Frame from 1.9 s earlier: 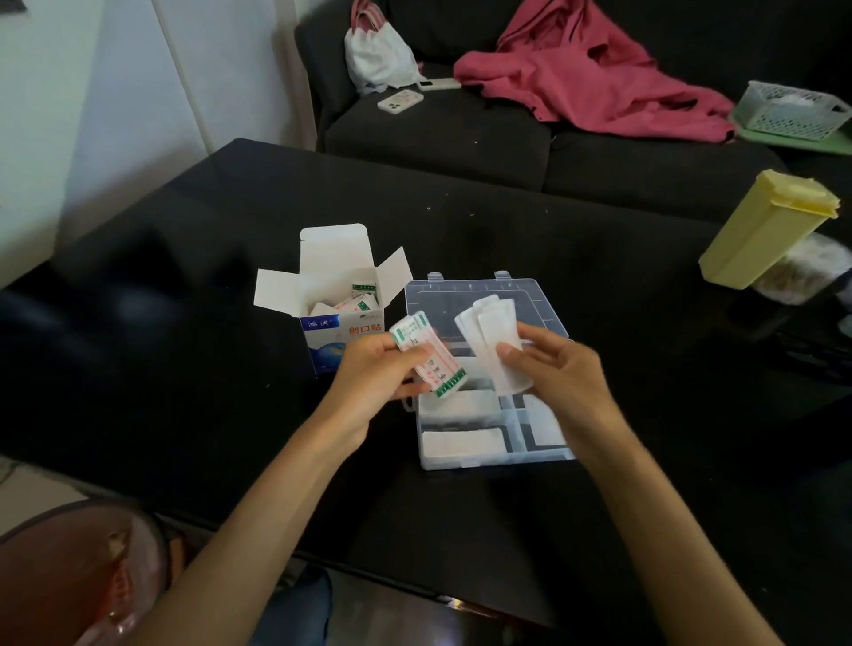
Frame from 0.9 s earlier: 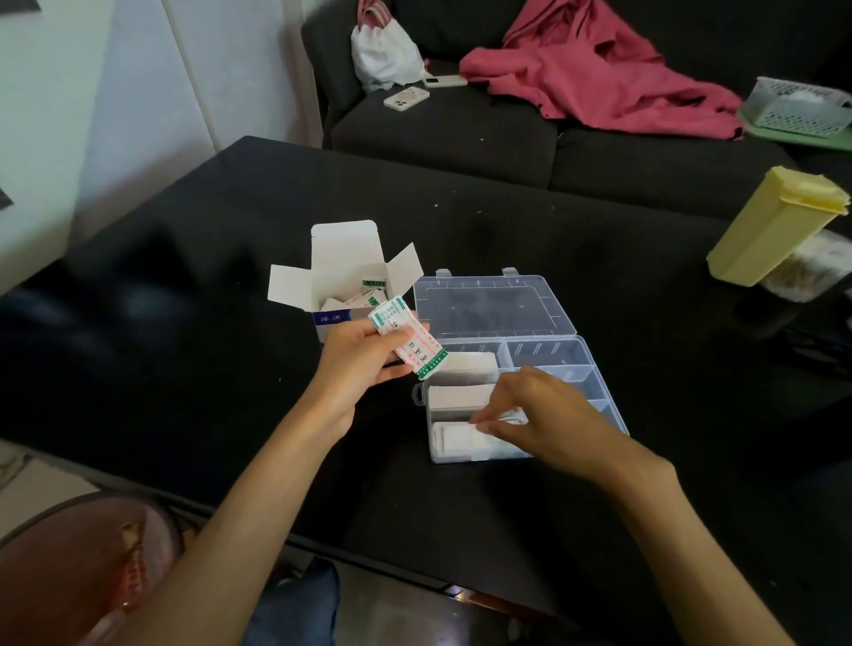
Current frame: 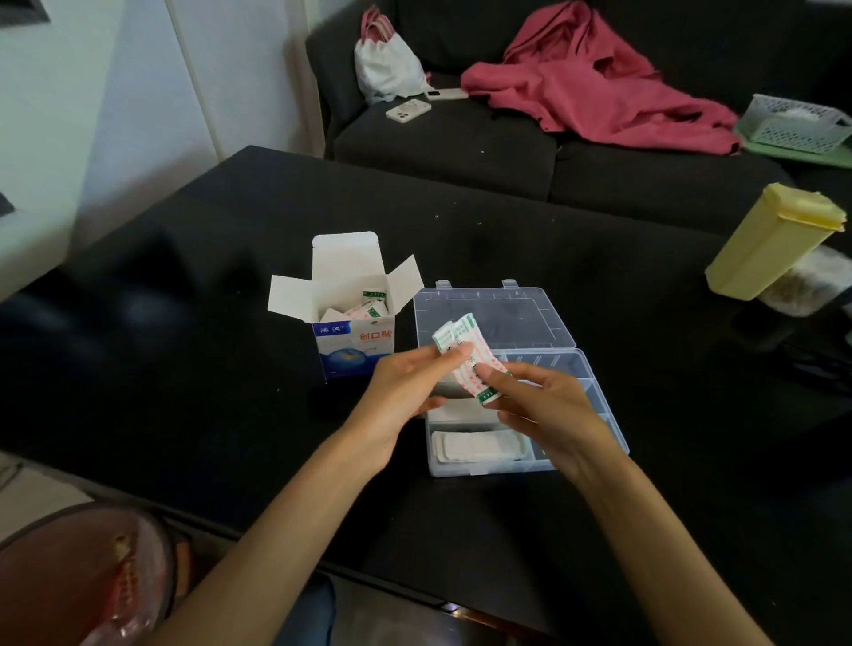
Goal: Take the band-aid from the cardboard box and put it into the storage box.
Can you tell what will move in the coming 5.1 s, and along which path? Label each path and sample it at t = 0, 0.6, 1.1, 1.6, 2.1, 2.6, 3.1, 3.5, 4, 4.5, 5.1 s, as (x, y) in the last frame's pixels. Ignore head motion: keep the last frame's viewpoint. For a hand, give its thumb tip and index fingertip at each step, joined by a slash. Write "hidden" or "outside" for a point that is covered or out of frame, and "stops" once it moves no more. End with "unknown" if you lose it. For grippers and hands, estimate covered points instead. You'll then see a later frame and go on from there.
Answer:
bunch of band-aids with green and pink print: (470, 357) (467, 353) (469, 362) (471, 399) (471, 409) stops
left hand: (468, 344)/(474, 340) (425, 307)/(461, 364) (453, 356)/(457, 341) (458, 386)/(460, 369) (447, 396)/(452, 390) (456, 396)/(456, 380) (464, 420)/(461, 413) (457, 431)/(458, 423) (460, 445)/(454, 425) (452, 433)/(450, 429) (403, 319)/(388, 332)
right hand: (476, 365)/(475, 369) (501, 367)/(491, 342) (478, 384)/(484, 329) (482, 394)/(472, 378) (499, 381)/(496, 369) (504, 395)/(509, 383) (493, 439)/(496, 425) (485, 425)/(499, 416) (493, 424)/(506, 416) (503, 426)/(522, 423) (510, 370)/(509, 367)

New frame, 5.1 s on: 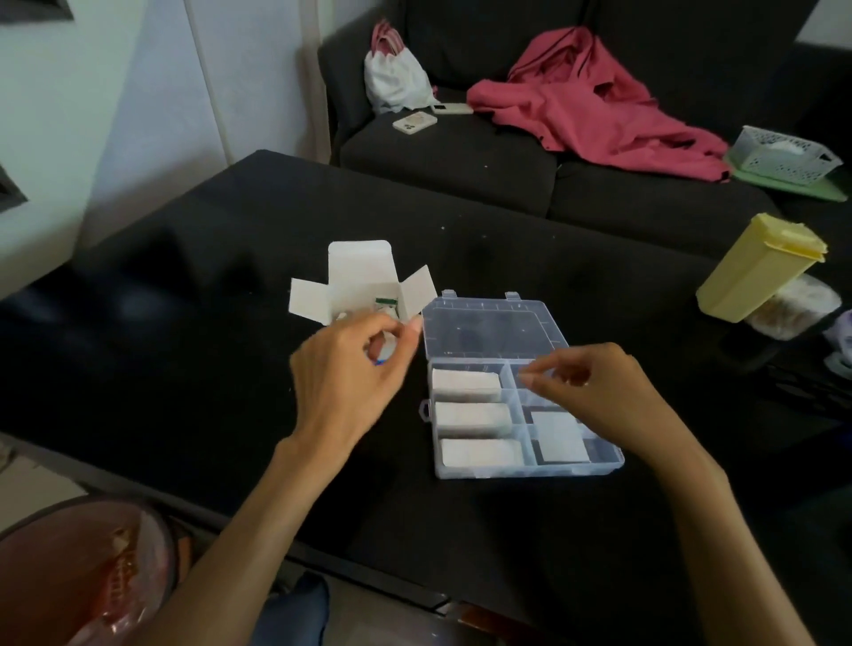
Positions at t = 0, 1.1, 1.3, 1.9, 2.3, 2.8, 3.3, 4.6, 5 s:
blue and white cardboard band-aid box: (365, 306) (374, 324) (374, 328) (375, 332) (374, 333) (373, 332) (367, 319) stops
bunch of white band-aids: hidden hidden hidden hidden (370, 313) (377, 295) (422, 309) (503, 371) (467, 353)
left hand: (419, 324)/(403, 335) (357, 321)/(354, 297) (362, 331)/(360, 303) (352, 326)/(348, 294) (369, 331)/(343, 292) (360, 328)/(338, 285) (389, 272)/(442, 328) (502, 359)/(502, 343) (461, 339)/(459, 321)
right hand: (516, 376)/(515, 373) (406, 300)/(417, 290) (400, 310)/(410, 298) (389, 330)/(402, 319) (377, 316)/(379, 301) (394, 281)/(387, 267) (466, 329)/(449, 302) (526, 354)/(518, 363) (573, 397)/(572, 388)

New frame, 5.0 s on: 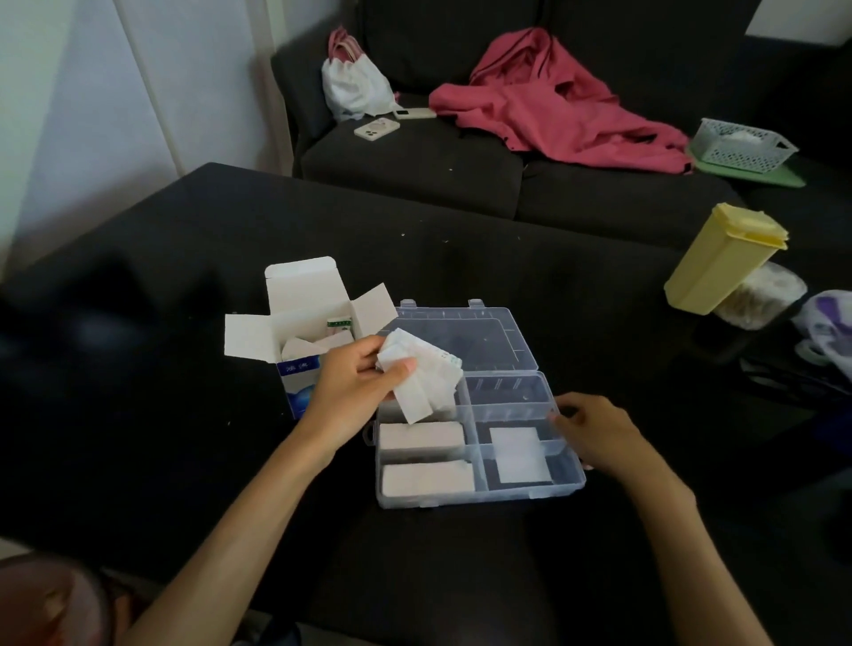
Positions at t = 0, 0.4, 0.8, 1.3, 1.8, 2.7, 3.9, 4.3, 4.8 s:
clear plastic compartment storage box: (469, 400) (430, 399) stops
bunch of white band-aids: (421, 373) (443, 390) (455, 403) (452, 398) (448, 397) (429, 383) (448, 422) (444, 411) (419, 373)
left hand: (413, 359)/(410, 339) (434, 375)/(430, 353) (452, 387)/(448, 367) (444, 381)/(451, 353) (442, 380)/(450, 358) (421, 364)/(420, 346) (446, 399)/(452, 375) (439, 390)/(447, 370) (405, 354)/(405, 343)
right hand: (542, 411)/(541, 401) (501, 353)/(492, 362) (466, 387)/(464, 377) (486, 385)/(469, 379) (476, 388)/(462, 379) (486, 371)/(488, 343) (496, 367)/(495, 348) (486, 379)/(479, 360) (481, 391)/(474, 372)

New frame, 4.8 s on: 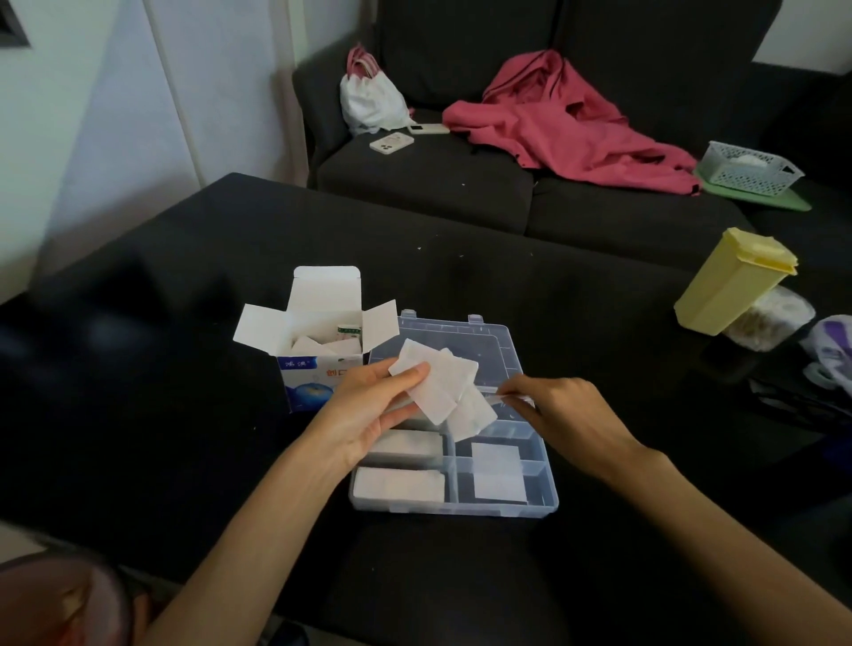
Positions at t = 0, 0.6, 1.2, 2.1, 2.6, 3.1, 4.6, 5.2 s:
bunch of white band-aids: (442, 385) (439, 383) (432, 375) (450, 391) (469, 387) (469, 379) (466, 395) (479, 393)
small bunch of band-aids with green and pink print: (495, 396) (493, 410) stops
left hand: (429, 367)/(429, 356) (423, 364)/(422, 353) (412, 357)/(409, 343) (435, 368)/(430, 355) (453, 371)/(451, 359) (447, 367)/(445, 355) (452, 365)/(436, 390) (461, 365)/(448, 361)
right hand: (500, 404)/(492, 386) (507, 413)/(485, 409) (504, 396)/(491, 397) (457, 372)/(456, 376) (493, 392)/(479, 381) (525, 365)/(519, 361) (468, 385)/(455, 393) (467, 415)/(471, 386)

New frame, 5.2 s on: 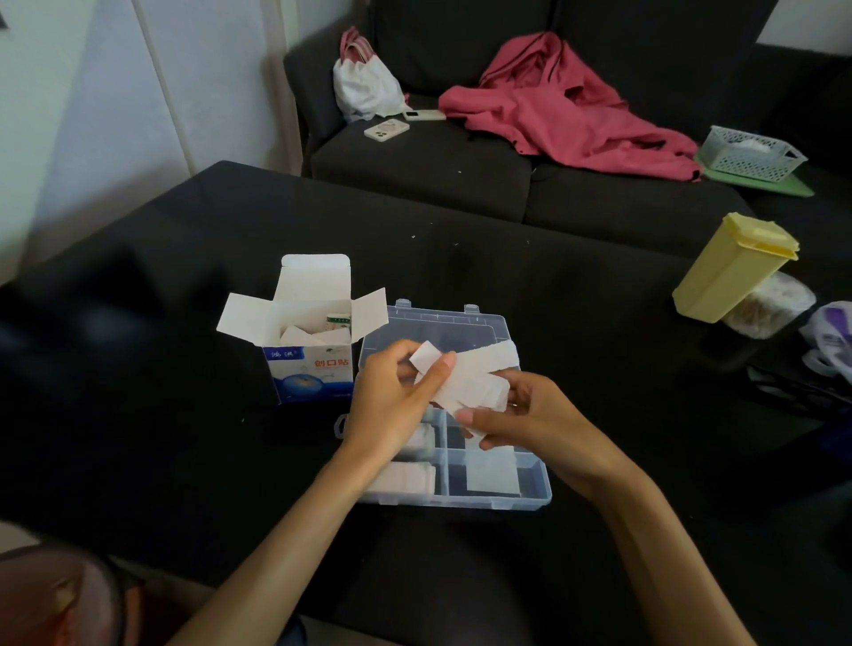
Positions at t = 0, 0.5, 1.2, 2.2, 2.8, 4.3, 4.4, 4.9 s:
bunch of white band-aids: (469, 382) (496, 394) (486, 420) (480, 444) (488, 448) stops
left hand: (451, 354)/(439, 350) (482, 374)/(465, 366) (482, 425)/(479, 402) (480, 427)/(478, 407) (486, 427)/(468, 422) (465, 412)/(465, 392) (465, 413)/(468, 394) (444, 368)/(452, 344)
right hand: (456, 405)/(461, 375) (490, 408)/(495, 370) (487, 411)/(487, 420) (488, 423)/(490, 420) (509, 387)/(506, 382) (492, 389)/(491, 380) (520, 381)/(502, 380) (516, 366)/(504, 370)

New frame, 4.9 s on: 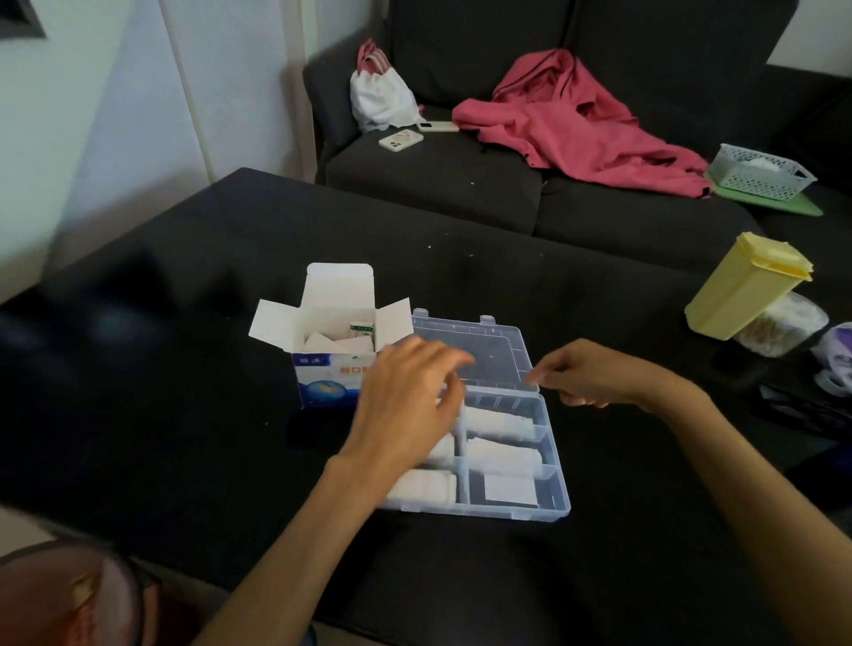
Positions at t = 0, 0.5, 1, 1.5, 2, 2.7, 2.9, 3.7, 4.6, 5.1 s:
thin stack of white band-aids: hidden hidden hidden (337, 311) (456, 390) (512, 411) (508, 432) (509, 454) stops
left hand: (466, 377)/(474, 354) (300, 328)/(287, 297) (280, 334)/(291, 308) (265, 313)/(272, 292) (437, 327)/(436, 328) (490, 394)/(494, 383) (493, 423)/(493, 413) (488, 431)/(496, 428) (488, 429)/(493, 432) (502, 435)/(483, 444)
right hand: (534, 377)/(521, 381) (365, 313)/(351, 301) (314, 338)/(326, 319) (332, 293)/(335, 297) (429, 359)/(423, 364) (527, 405)/(520, 400) (526, 423)/(521, 422) (538, 435)/(503, 431) (509, 446)/(531, 434) (516, 445)/(530, 436)

